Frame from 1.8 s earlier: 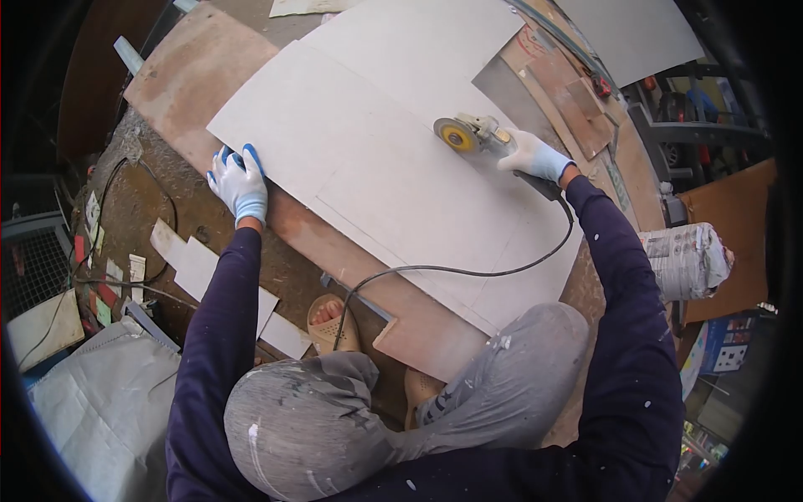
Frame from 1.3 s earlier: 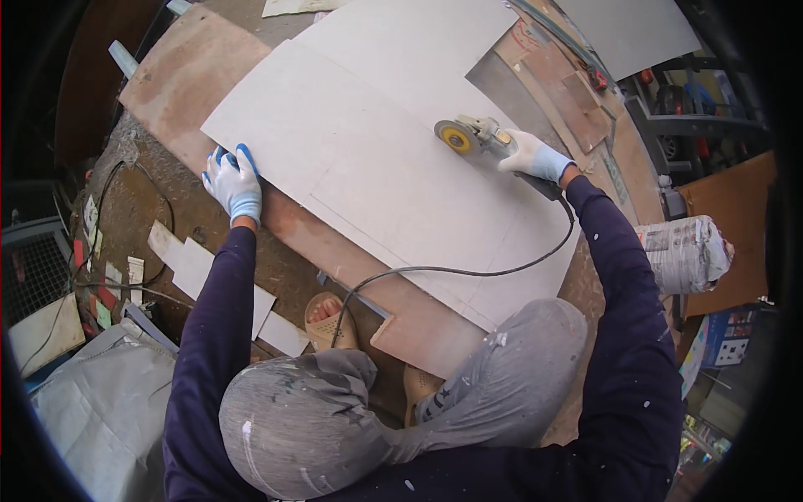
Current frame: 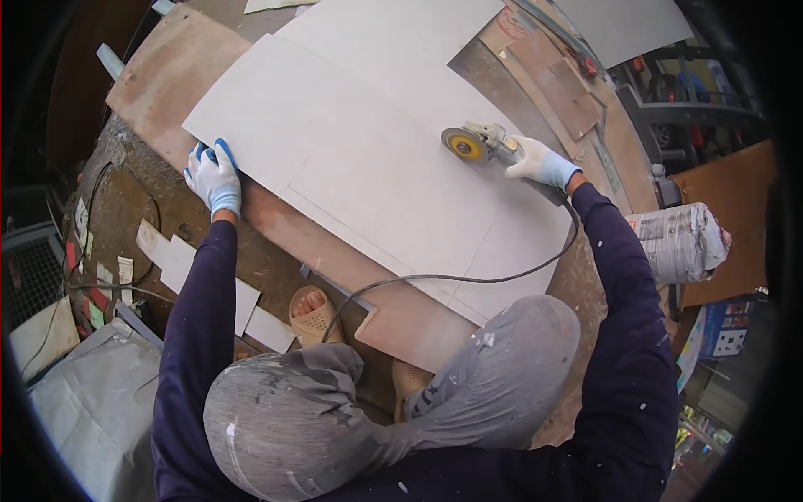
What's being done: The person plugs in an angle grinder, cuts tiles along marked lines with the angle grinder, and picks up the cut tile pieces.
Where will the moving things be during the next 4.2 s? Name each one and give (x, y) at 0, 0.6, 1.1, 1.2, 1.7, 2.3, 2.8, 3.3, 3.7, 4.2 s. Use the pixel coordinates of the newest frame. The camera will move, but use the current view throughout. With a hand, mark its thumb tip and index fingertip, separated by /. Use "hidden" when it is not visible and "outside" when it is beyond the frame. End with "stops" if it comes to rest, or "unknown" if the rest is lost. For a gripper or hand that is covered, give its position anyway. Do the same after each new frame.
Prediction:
angle grinder with yellow disc: (502, 152) (508, 160) (516, 166) (519, 167) (522, 174) (529, 181) (534, 188) (536, 190) (570, 186) (550, 196)
right hand: (511, 174)/(504, 149) (516, 180)/(510, 156) (524, 187)/(518, 163) (528, 189)/(521, 164) (531, 195)/(525, 169) (538, 203)/(531, 178) (543, 208)/(535, 184) (544, 212)/(539, 189) (578, 178)/(567, 185) (558, 193)/(544, 202)

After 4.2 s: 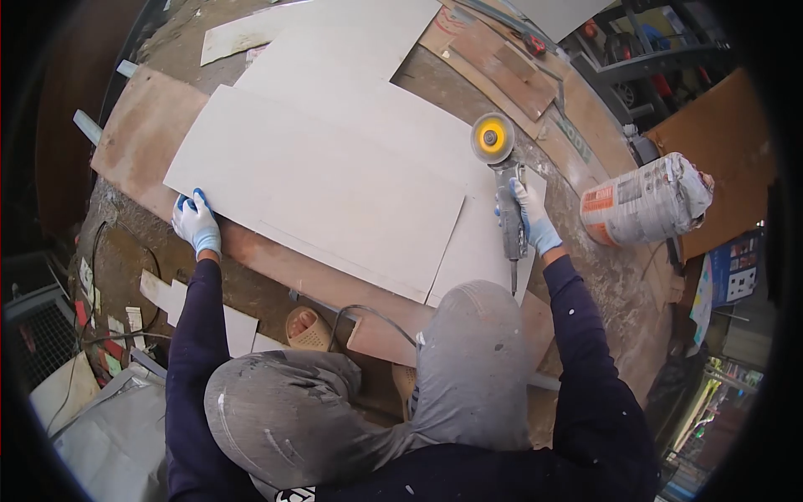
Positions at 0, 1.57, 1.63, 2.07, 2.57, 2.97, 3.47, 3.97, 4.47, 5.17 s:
angle grinder with yellow disc: (504, 182) outside outside outside outside outside outside outside (454, 493) (448, 497)
left hand: (198, 191)/(193, 199) outside outside outside outside outside outside (472, 492)/(470, 490) (473, 483)/(464, 484) (490, 493)/(488, 489)

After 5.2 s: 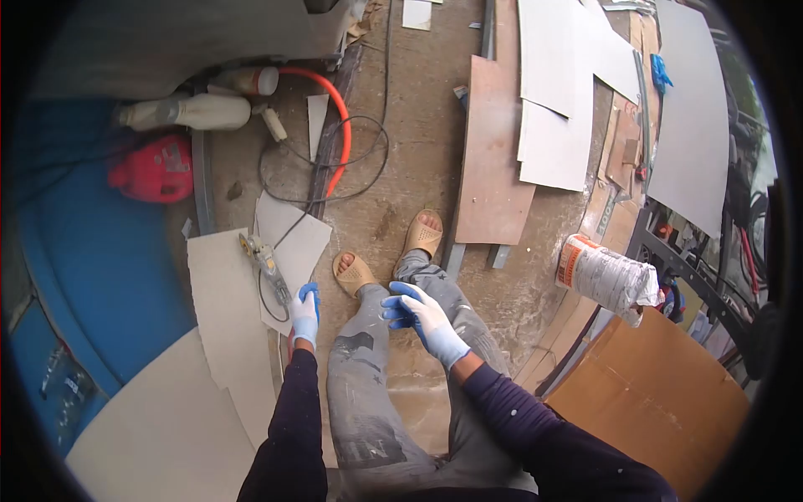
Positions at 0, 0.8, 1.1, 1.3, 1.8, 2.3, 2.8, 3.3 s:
rectangular white tile piece: (547, 53) (547, 53) (547, 53) (536, 48) (547, 36) (702, 34) (693, 214) (725, 111)
left hand: (310, 291)/(313, 285) (514, 149)/(503, 138) (533, 155)/(527, 151) (545, 142)/(537, 144) (532, 137)/(525, 142) (540, 92)/(519, 107) (630, 151)/(615, 140) (750, 241)/(745, 225)
right hand: (409, 289)/(392, 289) (569, 107)/(549, 109) (572, 100)/(562, 108) (573, 104)/(564, 113) (588, 95)/(577, 95) unknown

